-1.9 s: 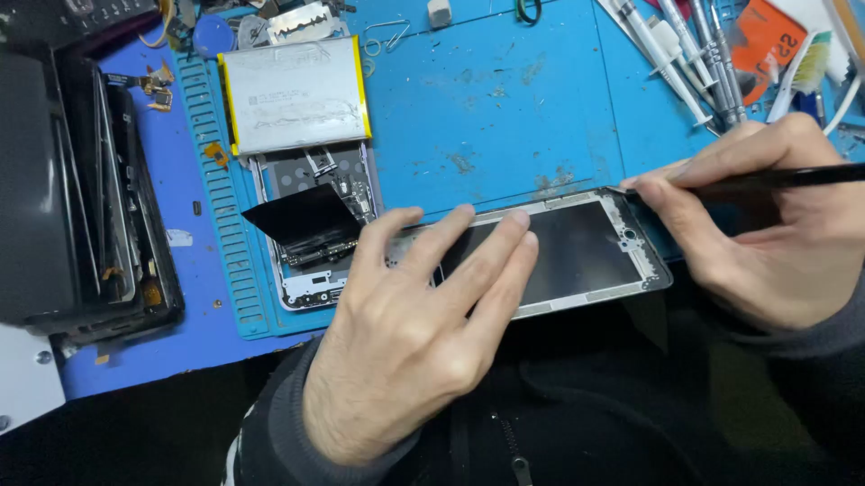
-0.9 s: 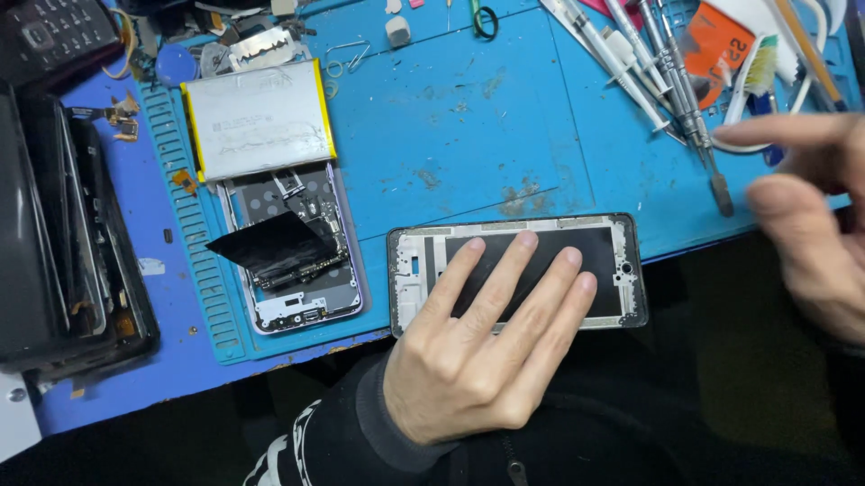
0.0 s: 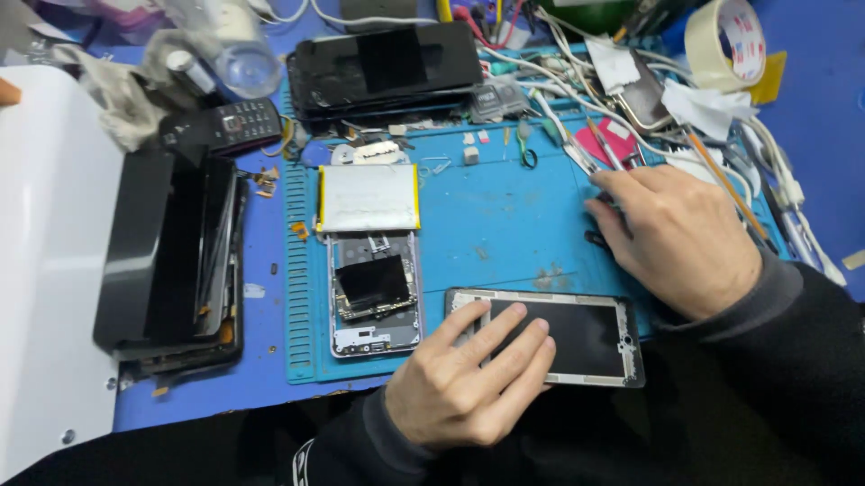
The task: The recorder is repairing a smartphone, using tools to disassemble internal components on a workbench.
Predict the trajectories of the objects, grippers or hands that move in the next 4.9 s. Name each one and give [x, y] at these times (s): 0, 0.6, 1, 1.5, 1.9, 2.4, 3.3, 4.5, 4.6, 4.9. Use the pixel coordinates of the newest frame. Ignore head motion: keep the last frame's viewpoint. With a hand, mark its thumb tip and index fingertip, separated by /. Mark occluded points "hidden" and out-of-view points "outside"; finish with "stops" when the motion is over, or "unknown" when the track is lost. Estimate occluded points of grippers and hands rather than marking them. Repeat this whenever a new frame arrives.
silver scalpel: hidden [616, 200] [736, 200] [734, 262] [743, 288] [732, 316] [724, 320] [704, 313] [707, 315] [701, 305]
phone midframe with black centre panel: [545, 336] [553, 339] [545, 331] [506, 288] [497, 303] [488, 306] stops
left hand: [533, 369]/[543, 342] [538, 371]/[547, 343] [534, 362]/[542, 339] [497, 316]/[506, 296] [486, 332]/[500, 318] [484, 334]/[505, 308] [485, 338]/[508, 311] [486, 343]/[509, 315] stops
right hand: [590, 213]/[601, 186] [631, 236]/[646, 236] [716, 191]/[723, 179] [744, 260]/[748, 257] [688, 265]/[709, 260] [747, 313]/[706, 290] [738, 313]/[700, 298] [713, 313]/[678, 298] [722, 313]/[689, 300] [726, 311]/[699, 304]

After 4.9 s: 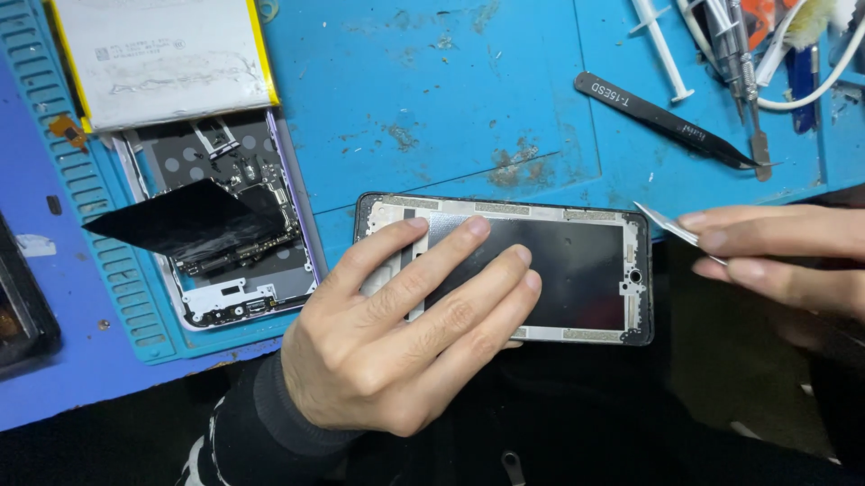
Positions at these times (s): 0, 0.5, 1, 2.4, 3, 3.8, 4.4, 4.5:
silver scalpel: [737, 269] [809, 235] [748, 279] [727, 259] [737, 265] [738, 254] [727, 253] [722, 250]
right hand: [765, 276]/[737, 267] [765, 229]/[777, 186] [715, 272]/[744, 261] [740, 253]/[724, 270] [722, 246]/[727, 246] [745, 252]/[719, 248] [722, 236]/[721, 246] [724, 235]/[727, 250]

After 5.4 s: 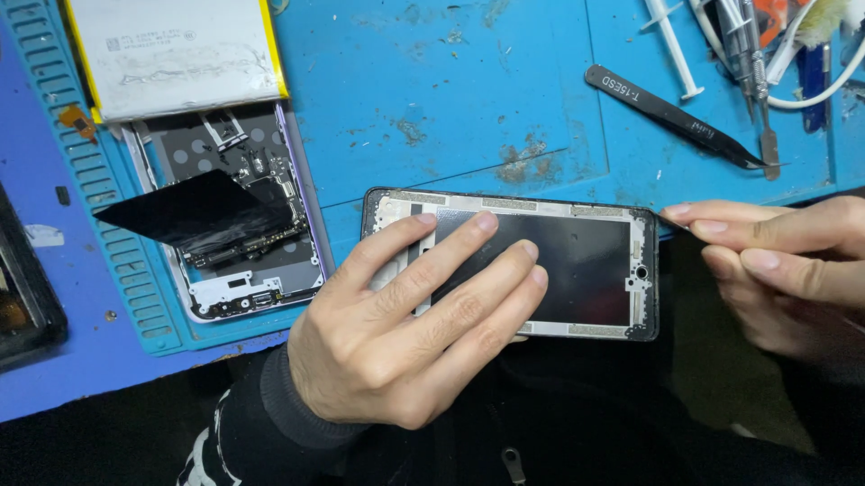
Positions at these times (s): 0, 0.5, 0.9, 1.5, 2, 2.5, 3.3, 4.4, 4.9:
silver scalpel: [737, 254] [729, 250] [732, 253] [735, 250] [712, 244] [700, 243] [716, 244] [720, 240] [713, 238]
right hand: [767, 251]/[724, 256] [743, 248]/[719, 259] [721, 240]/[724, 236] [759, 248]/[724, 249] [741, 247]/[712, 248] [696, 229]/[698, 226] [737, 241]/[707, 244] [703, 231]/[713, 235] [742, 238]/[709, 235]

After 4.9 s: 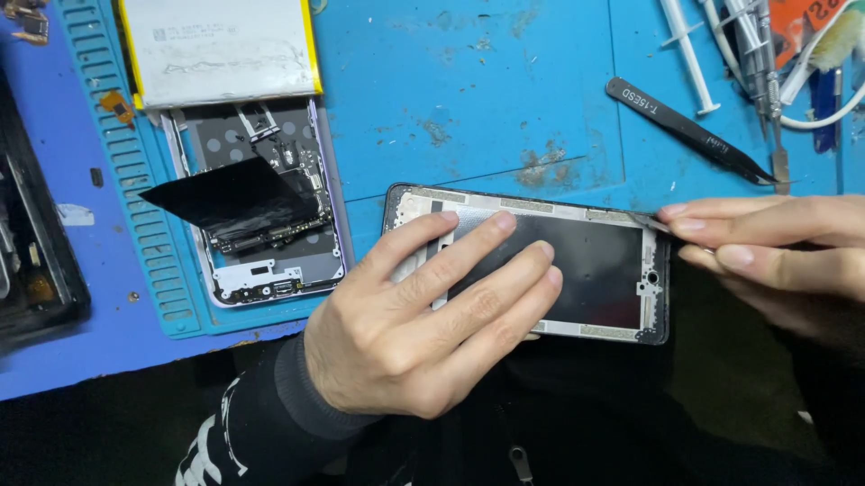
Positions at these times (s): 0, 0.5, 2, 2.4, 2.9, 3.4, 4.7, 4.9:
silver scalpel: [716, 252] [725, 250] [705, 247] [686, 247] [711, 252] [705, 254] [704, 245] [733, 246]
right hand: [744, 253]/[713, 249] [742, 240]/[725, 243] [711, 249]/[681, 246] [695, 250]/[679, 245] [740, 258]/[707, 259] [732, 270]/[714, 264] [726, 254]/[708, 260] [750, 239]/[736, 243]

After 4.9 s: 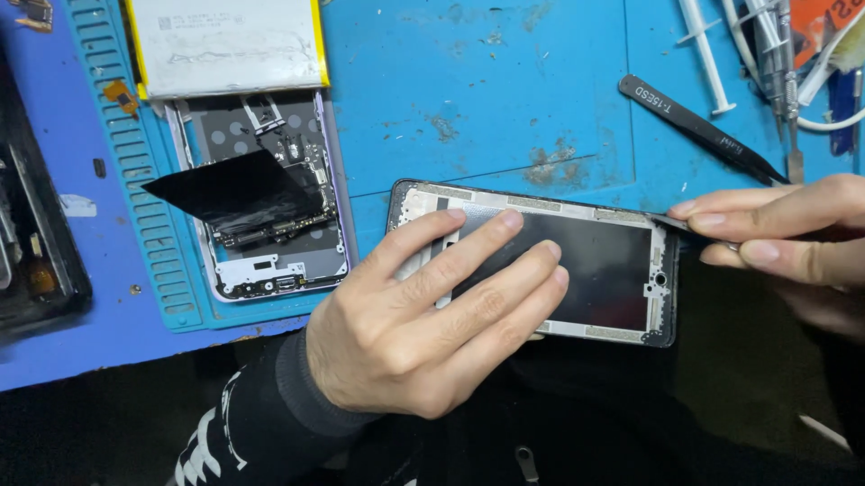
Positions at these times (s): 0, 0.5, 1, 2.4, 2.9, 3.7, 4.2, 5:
silver scalpel: [737, 247] [743, 248] [711, 249] [693, 246] [659, 243] [695, 295] [680, 243] [688, 268]
phone midframe with black centre panel: [531, 263] [528, 265] [527, 268] [517, 270] [514, 269] [506, 269] [498, 268] [494, 269]
left hand: [518, 312]/[551, 272] [514, 308]/[549, 272] [520, 318]/[549, 279] [512, 317]/[542, 282] [506, 314]/[536, 280] [507, 316]/[531, 284] [511, 318]/[531, 283] [490, 323]/[517, 293]
right hand: [753, 239]/[740, 244] [724, 251]/[757, 225] [733, 253]/[704, 246] [682, 234]/[689, 225] [647, 250]/[654, 233] [648, 264]/[611, 239] [701, 257]/[646, 215] [677, 257]/[631, 231]

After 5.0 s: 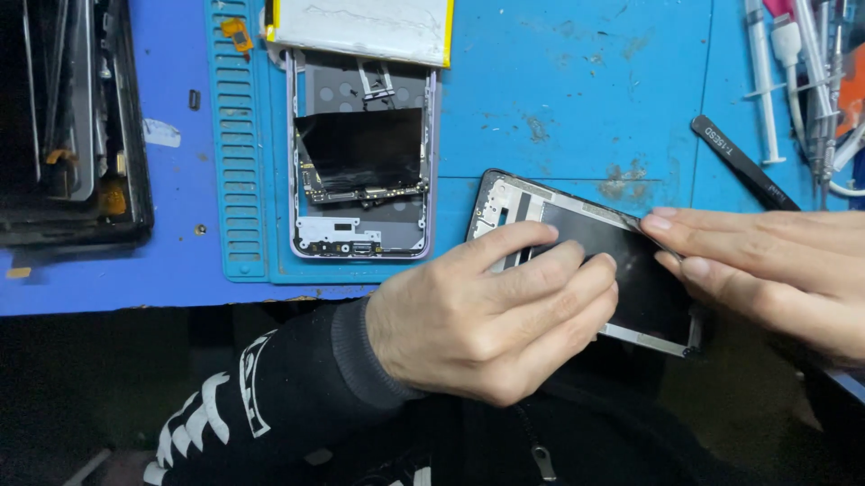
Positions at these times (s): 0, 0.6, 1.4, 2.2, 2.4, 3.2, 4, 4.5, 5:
silver scalpel: [723, 293] [715, 278] [725, 294] [695, 280] [701, 285] [719, 307] [701, 296] [665, 276] [652, 269]
phone midframe with black centre panel: [585, 263] [585, 265] [578, 269] [570, 271] [565, 273] [571, 273] [572, 270] [563, 270] [558, 269]
left hand: [572, 313]/[607, 287] [570, 310]/[604, 283] [554, 320]/[593, 287] [549, 323]/[584, 289] [544, 326]/[577, 288] [557, 342]/[561, 317] [549, 327]/[539, 321] [542, 359]/[543, 334] [536, 356]/[535, 333]
right hand: [711, 283]/[676, 254] [702, 293]/[682, 252] [672, 274]/[646, 237] [626, 247]/[615, 222] [636, 251]/[620, 226] [638, 259]/[646, 241] [610, 249]/[616, 229] [575, 230]/[583, 212] [560, 226]/[570, 211]

